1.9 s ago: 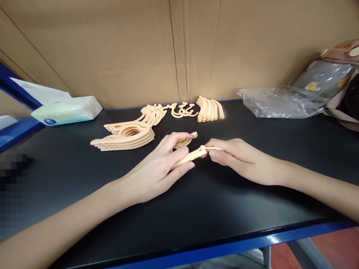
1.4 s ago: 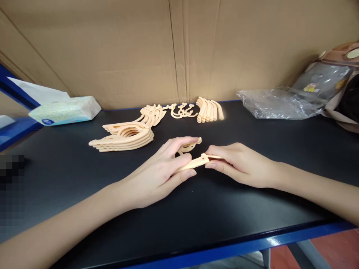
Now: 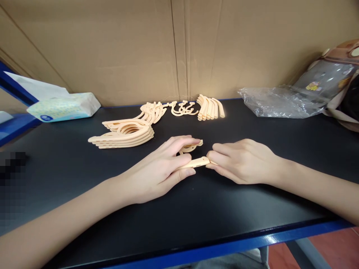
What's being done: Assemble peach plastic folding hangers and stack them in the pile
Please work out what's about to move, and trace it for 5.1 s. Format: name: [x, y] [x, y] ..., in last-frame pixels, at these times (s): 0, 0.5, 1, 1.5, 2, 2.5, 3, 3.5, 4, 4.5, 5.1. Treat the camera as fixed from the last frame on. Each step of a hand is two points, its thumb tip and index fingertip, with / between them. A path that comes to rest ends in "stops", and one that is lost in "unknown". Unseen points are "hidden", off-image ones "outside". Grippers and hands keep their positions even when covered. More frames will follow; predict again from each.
peach plastic folding hanger: [191, 158] [185, 162] [181, 166] [181, 164] [180, 168] [180, 167] [183, 162] [184, 162] [186, 160] [199, 169] [204, 170]
short peach hanger connector: [212, 162] [218, 171] [213, 168] [194, 161] [193, 170] [189, 174] [188, 171] [189, 171] [192, 161] [205, 154] [203, 155]
left hand: [192, 171]/[196, 172] [195, 179]/[185, 174] [180, 162]/[188, 161] [181, 155]/[186, 145] [184, 155]/[189, 147] [184, 156]/[191, 149] [186, 160]/[194, 150] [188, 162]/[196, 151] [189, 161]/[198, 153] [171, 155]/[191, 148] [181, 166]/[196, 146]
right hand: [209, 163]/[217, 163] [210, 182]/[218, 169] [211, 182]/[212, 183] [214, 170]/[208, 178] [208, 197]/[205, 188] [208, 197]/[205, 192] [214, 180]/[202, 187] [214, 177]/[203, 184] [209, 169]/[202, 176] [219, 145]/[209, 145] [210, 164]/[206, 153]

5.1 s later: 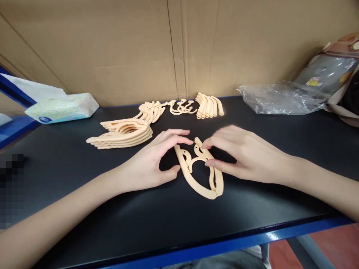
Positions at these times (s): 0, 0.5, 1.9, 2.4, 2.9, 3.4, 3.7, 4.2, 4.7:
peach plastic folding hanger: [202, 169] [199, 165] [193, 152] [193, 154] [177, 135] [113, 121] [117, 123] [120, 125] [120, 127]
short peach hanger connector: [201, 154] [189, 154] [183, 143] hidden hidden hidden hidden hidden hidden
left hand: [179, 165]/[194, 145] [192, 184]/[195, 137] [189, 171]/[192, 137] [189, 175]/[193, 139] [174, 153]/[182, 116] [116, 126]/[119, 108] [120, 131]/[123, 109] [122, 133]/[129, 113] [119, 135]/[127, 114]
right hand: [208, 163]/[204, 152] [211, 152]/[205, 145] [207, 146]/[216, 155] [207, 149]/[214, 158] [211, 117]/[206, 143] [199, 137]/[201, 147] [201, 140]/[203, 150] stops

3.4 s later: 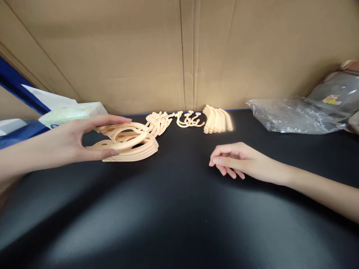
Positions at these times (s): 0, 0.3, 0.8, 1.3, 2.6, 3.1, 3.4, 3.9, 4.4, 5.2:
peach plastic folding hanger: [122, 137] [126, 139] [128, 141] stops
left hand: [125, 144]/[129, 123] [128, 148]/[133, 124] [130, 150]/[138, 128] [127, 151]/[136, 128] [124, 153]/[132, 126] unknown

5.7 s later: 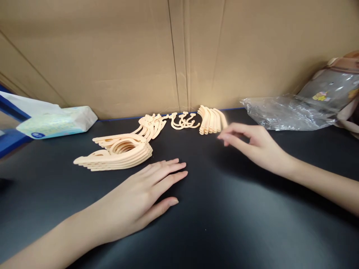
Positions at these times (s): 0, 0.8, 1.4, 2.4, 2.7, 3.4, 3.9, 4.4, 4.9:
long curved peach hanger arm: [219, 120] [224, 118] [240, 108] [200, 165] [203, 178] [208, 188] [209, 189] stops
long curved peach hanger arm: [223, 119] [227, 116] [241, 107] [202, 148] [202, 163] [250, 143] [229, 157] [231, 161] [213, 183]
left hand: [173, 197]/[189, 176] [170, 196]/[187, 182] [169, 197]/[186, 182] [172, 187]/[186, 180] [170, 188]/[185, 187] [174, 190]/[188, 189] [176, 193]/[188, 190] [175, 193]/[188, 190] [176, 200]/[192, 189]
right hand: [223, 137]/[221, 143] [224, 132]/[230, 127] [252, 116]/[256, 116] [223, 144]/[215, 147] [219, 151]/[212, 156] [233, 123]/[239, 136] [211, 158]/[208, 162] [233, 155]/[242, 159] [211, 196]/[204, 186]

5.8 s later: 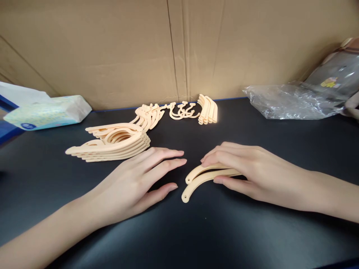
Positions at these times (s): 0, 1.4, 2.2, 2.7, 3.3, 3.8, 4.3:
long curved peach hanger arm: [212, 176] [212, 185] stops
long curved peach hanger arm: [211, 167] [209, 178] stops
peach plastic hanger hook: [175, 114] [175, 114] [181, 110] [184, 108] [192, 144] [187, 154] [191, 158]
left hand: [173, 182]/[186, 164] [172, 176]/[182, 162] [186, 111]/[183, 112] [183, 106]/[182, 107] [193, 149]/[183, 156] [186, 166]/[192, 163] [187, 170]/[198, 171]
right hand: [218, 176]/[203, 172] [217, 174]/[206, 166] [222, 161]/[216, 164] [221, 163]/[215, 167] [220, 157]/[215, 160] [217, 159]/[211, 162] [216, 159]/[211, 163]

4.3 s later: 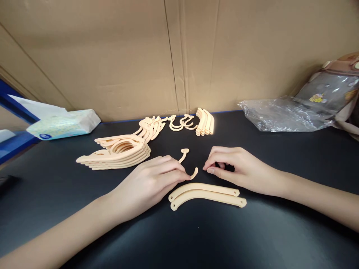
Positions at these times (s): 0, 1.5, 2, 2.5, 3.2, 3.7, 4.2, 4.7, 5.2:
pair of short peach hanger connectors: [142, 128] [141, 128] [143, 127] [149, 112] [208, 163] [207, 155] [210, 145] [212, 152] [213, 156]
left hand: [182, 179]/[192, 180] [150, 126]/[139, 127] [154, 123]/[145, 126] [158, 107]/[150, 104] [223, 145]/[215, 140] [219, 136]/[212, 134] [160, 130]/[164, 126] [183, 145]/[185, 144] [201, 181]/[203, 158]
right hand: [209, 170]/[204, 173] [210, 172]/[206, 175] [210, 172]/[206, 175] [210, 172]/[206, 175] [221, 141]/[215, 137] [221, 142]/[222, 141] [222, 141]/[221, 140] [224, 149]/[219, 149] [222, 154]/[220, 154]

